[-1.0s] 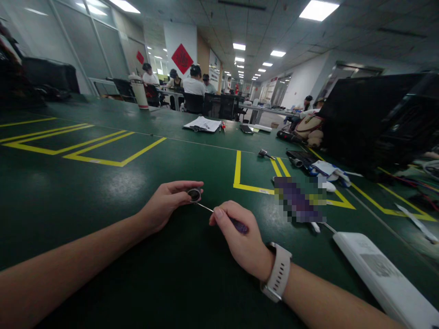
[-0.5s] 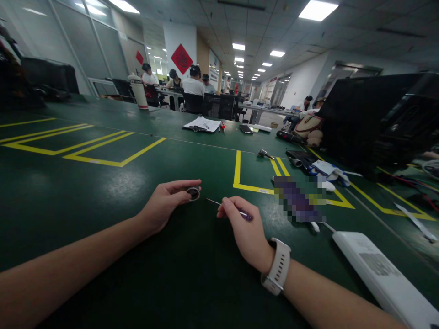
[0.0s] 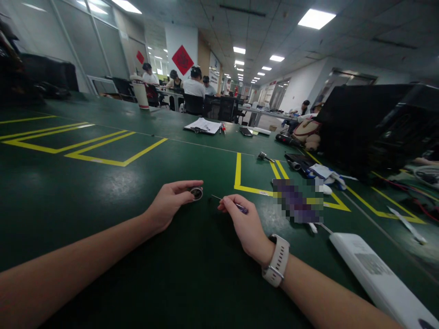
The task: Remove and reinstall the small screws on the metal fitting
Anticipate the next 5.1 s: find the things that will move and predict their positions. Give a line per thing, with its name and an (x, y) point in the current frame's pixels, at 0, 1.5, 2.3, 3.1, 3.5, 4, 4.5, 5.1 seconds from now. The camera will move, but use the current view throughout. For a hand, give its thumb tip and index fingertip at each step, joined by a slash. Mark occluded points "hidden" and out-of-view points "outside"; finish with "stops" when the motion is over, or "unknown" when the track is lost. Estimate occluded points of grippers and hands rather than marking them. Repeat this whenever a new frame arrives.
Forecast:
round metal fitting: (196, 193) (197, 192) (199, 196) (197, 197) (197, 192) (190, 194) (204, 189) (204, 195)
purple-handled screwdriver: (231, 204) (228, 212) (219, 218) (217, 221) (226, 213) (224, 216) (231, 206) (229, 202)
left hand: (199, 195)/(203, 182) (200, 194)/(205, 183) (201, 196)/(208, 186) (200, 194)/(207, 188) (202, 200)/(205, 183) (204, 198)/(197, 193) (217, 191)/(207, 193) (213, 194)/(207, 198)
right hand: (225, 198)/(219, 205) (221, 209)/(214, 219) (210, 219)/(199, 220) (209, 221)/(200, 223) (217, 212)/(210, 216) (216, 219)/(214, 216) (223, 205)/(219, 205) (229, 198)/(224, 203)

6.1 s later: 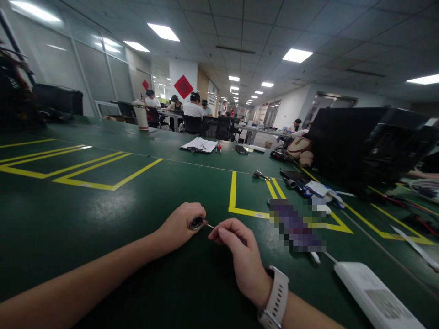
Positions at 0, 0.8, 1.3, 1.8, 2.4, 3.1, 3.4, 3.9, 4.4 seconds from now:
right hand: (220, 228)/(214, 235) (221, 228)/(216, 233) (227, 227)/(222, 229) (229, 229)/(226, 233) (214, 235)/(208, 236) (220, 228)/(212, 228) (217, 232)/(210, 232) (224, 227)/(217, 230) (224, 228)/(217, 232)

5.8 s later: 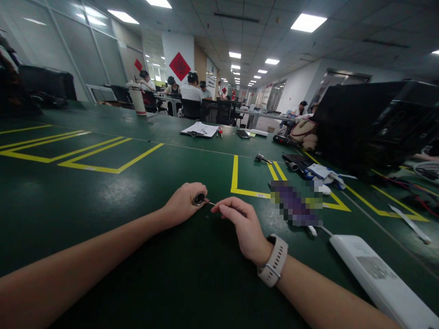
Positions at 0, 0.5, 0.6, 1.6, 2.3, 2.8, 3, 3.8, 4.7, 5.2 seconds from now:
right hand: (221, 206)/(214, 209) (223, 205)/(217, 209) (222, 206)/(215, 210) (230, 204)/(226, 209) (222, 206)/(215, 209) (216, 210)/(209, 213) (218, 209)/(210, 211) (224, 205)/(217, 209) (223, 207)/(216, 211) (228, 203)/(223, 207)

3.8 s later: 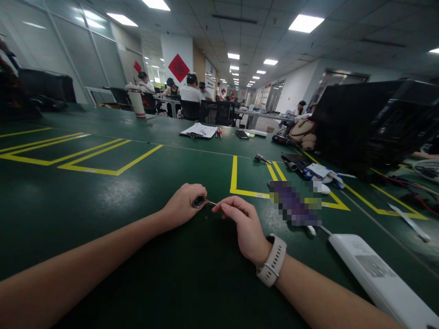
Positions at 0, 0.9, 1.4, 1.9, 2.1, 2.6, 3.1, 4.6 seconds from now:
purple-handled screwdriver: (224, 207) (223, 209) (222, 206) (222, 208) (222, 208) (222, 207) (225, 208) (236, 200)
right hand: (222, 205)/(215, 209) (221, 207)/(215, 212) (226, 204)/(221, 208) (225, 206)/(220, 210) (225, 206)/(219, 210) (224, 205)/(219, 209) (229, 204)/(226, 210) (228, 200)/(225, 196)

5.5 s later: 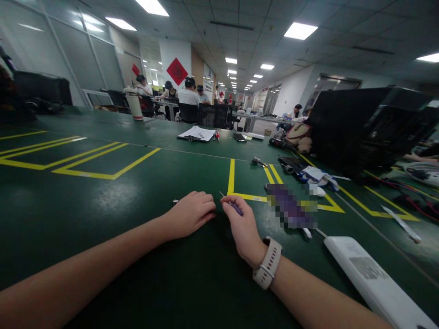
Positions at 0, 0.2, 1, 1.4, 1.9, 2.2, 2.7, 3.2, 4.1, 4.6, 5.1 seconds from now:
round metal fitting: hidden hidden hidden hidden hidden hidden hidden hidden (192, 208) (194, 214) (197, 218)
purple-handled screwdriver: (233, 205) (232, 205) (231, 206) (232, 206) (231, 206) (230, 205) (231, 204) (240, 200) (236, 211) (244, 222) (241, 222)
left hand: (213, 215)/(213, 216) (208, 209)/(206, 212) (156, 178)/(150, 184) (156, 178)/(150, 184) (156, 178)/(151, 182) (155, 176)/(149, 182) (183, 194)/(178, 200) (229, 240)/(229, 242) (193, 223)/(198, 209) (201, 227)/(206, 206) (198, 223)/(205, 207)
right hand: (224, 204)/(221, 201) (224, 204)/(221, 202) (223, 205)/(220, 203) (224, 204)/(220, 203) (224, 204)/(219, 203) (224, 205)/(220, 204) (224, 204)/(221, 202) (231, 199)/(230, 197) (232, 197)/(227, 210) (232, 204)/(235, 225) (231, 204)/(232, 226)

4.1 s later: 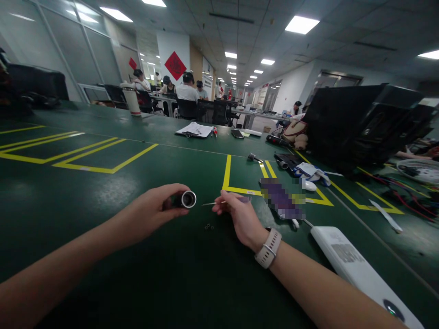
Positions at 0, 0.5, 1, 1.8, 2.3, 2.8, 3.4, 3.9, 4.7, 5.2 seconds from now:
round metal fitting: (186, 199) (189, 204) (191, 209) (193, 209) (190, 211) (189, 210) (189, 211) (188, 210) (191, 209) (193, 210)
purple-handled screwdriver: (227, 202) (234, 211) (232, 212) (222, 226) (214, 238) (225, 228) (214, 233) (232, 223) (228, 216) (222, 229)
left hand: (187, 212)/(192, 200) (195, 216)/(199, 198) (192, 213)/(199, 199) (195, 212)/(200, 200) (195, 210)/(197, 203) (197, 208)/(197, 203) (197, 209)/(198, 203) (196, 207)/(197, 202) (197, 207)/(198, 199) (198, 211)/(200, 200)
right hand: (224, 189)/(219, 201) (224, 195)/(227, 215) (223, 196)/(224, 216) (207, 218)/(203, 227) (200, 233)/(194, 239) (211, 218)/(206, 229) (200, 226)/(195, 234) (215, 209)/(214, 227) (217, 202)/(217, 222) (207, 220)/(204, 232)

